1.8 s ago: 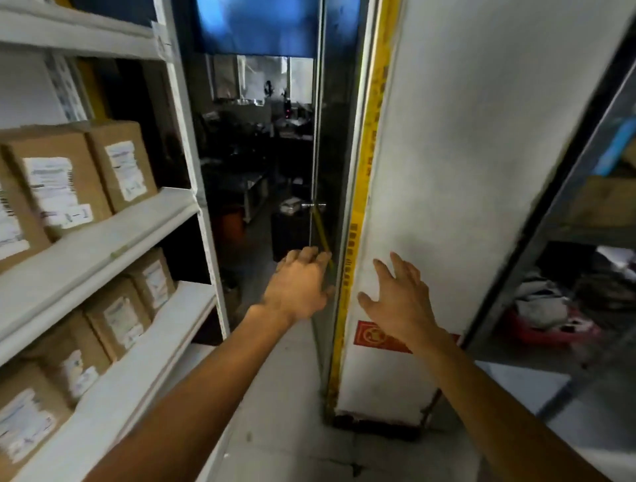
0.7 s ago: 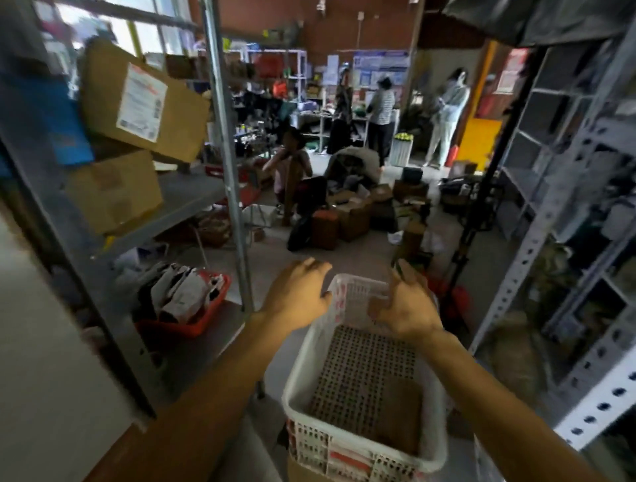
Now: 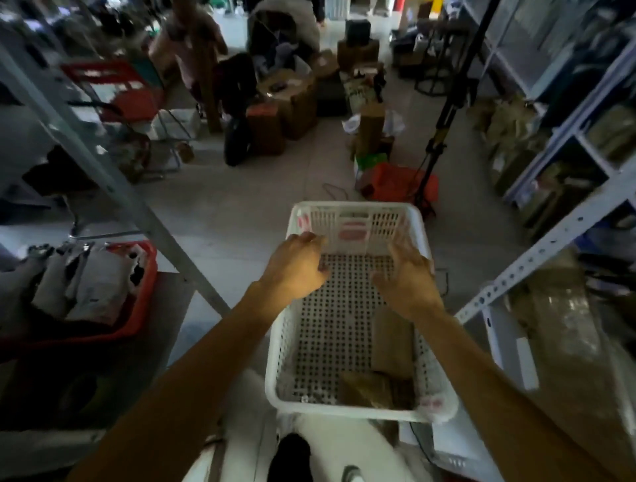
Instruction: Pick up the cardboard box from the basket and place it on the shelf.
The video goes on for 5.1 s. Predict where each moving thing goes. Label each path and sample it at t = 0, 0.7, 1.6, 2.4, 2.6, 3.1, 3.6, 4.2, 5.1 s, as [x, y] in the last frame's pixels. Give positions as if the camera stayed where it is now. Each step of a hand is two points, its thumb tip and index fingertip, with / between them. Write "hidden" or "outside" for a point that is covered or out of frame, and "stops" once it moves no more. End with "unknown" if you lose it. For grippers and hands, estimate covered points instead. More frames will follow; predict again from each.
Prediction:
cardboard box labeled A-2: [393, 343] [393, 343] [352, 305] [347, 304] [338, 298] [280, 310] [279, 311] [280, 308] [292, 304]
left hand: [326, 265]/[322, 241] [367, 342]/[366, 323] [323, 329]/[337, 306] [347, 328]/[316, 280] [335, 333]/[304, 276] [276, 349]/[247, 288] [275, 310]/[257, 264] [260, 303]/[241, 270] [279, 341]/[263, 287]
right hand: [371, 272]/[386, 233] [388, 348]/[406, 338] [326, 319]/[371, 303] [358, 313]/[363, 307] [354, 302]/[360, 293] [295, 327]/[302, 308] [287, 328]/[301, 306] [304, 297]/[304, 310] [281, 321]/[310, 294]

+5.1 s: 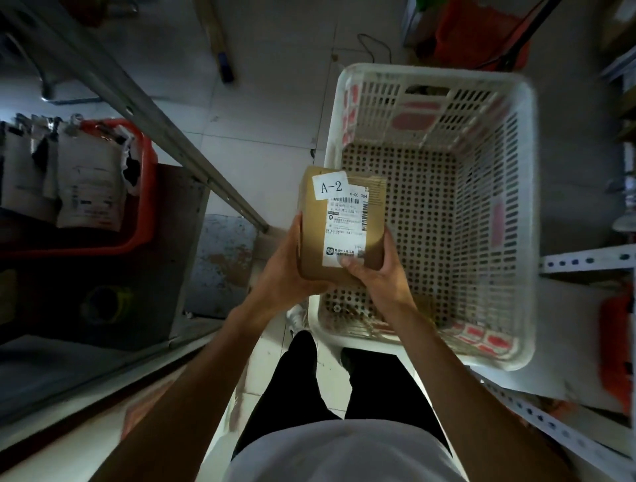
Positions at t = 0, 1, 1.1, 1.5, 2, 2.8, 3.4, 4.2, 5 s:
cardboard box labeled A-2: [343, 228] outside outside hidden hidden hidden hidden hidden hidden
left hand: [335, 284]/[311, 210] outside/[545, 376] outside/[575, 461] outside unknown
right hand: [338, 260]/[374, 220] outside outside unknown

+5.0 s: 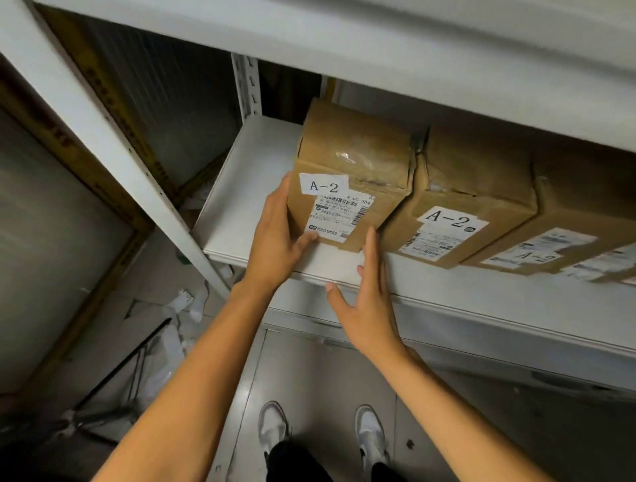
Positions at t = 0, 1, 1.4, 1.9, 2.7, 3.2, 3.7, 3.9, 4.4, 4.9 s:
cardboard box labeled A-2: [348, 182] [274, 184] stops
left hand: [321, 232]/[295, 177] outside outside unknown
right hand: [329, 277]/[374, 224] outside outside unknown

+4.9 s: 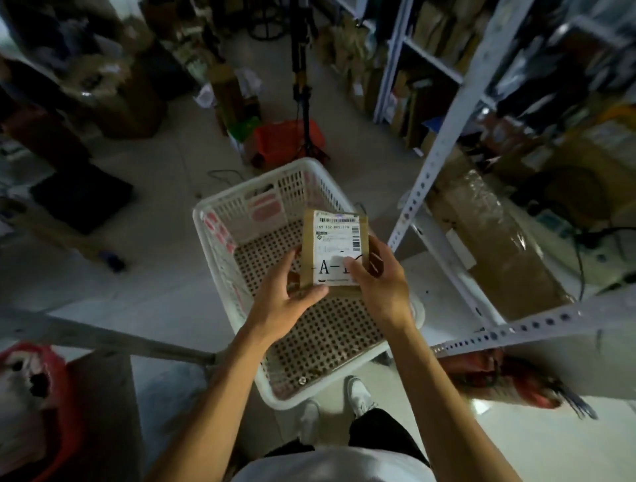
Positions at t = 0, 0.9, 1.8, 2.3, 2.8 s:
small cardboard box labeled A-1: [335, 251] outside hidden hidden hidden
left hand: [327, 286]/[308, 244] outside/[624, 469] unknown
right hand: [346, 260]/[356, 236] outside unknown

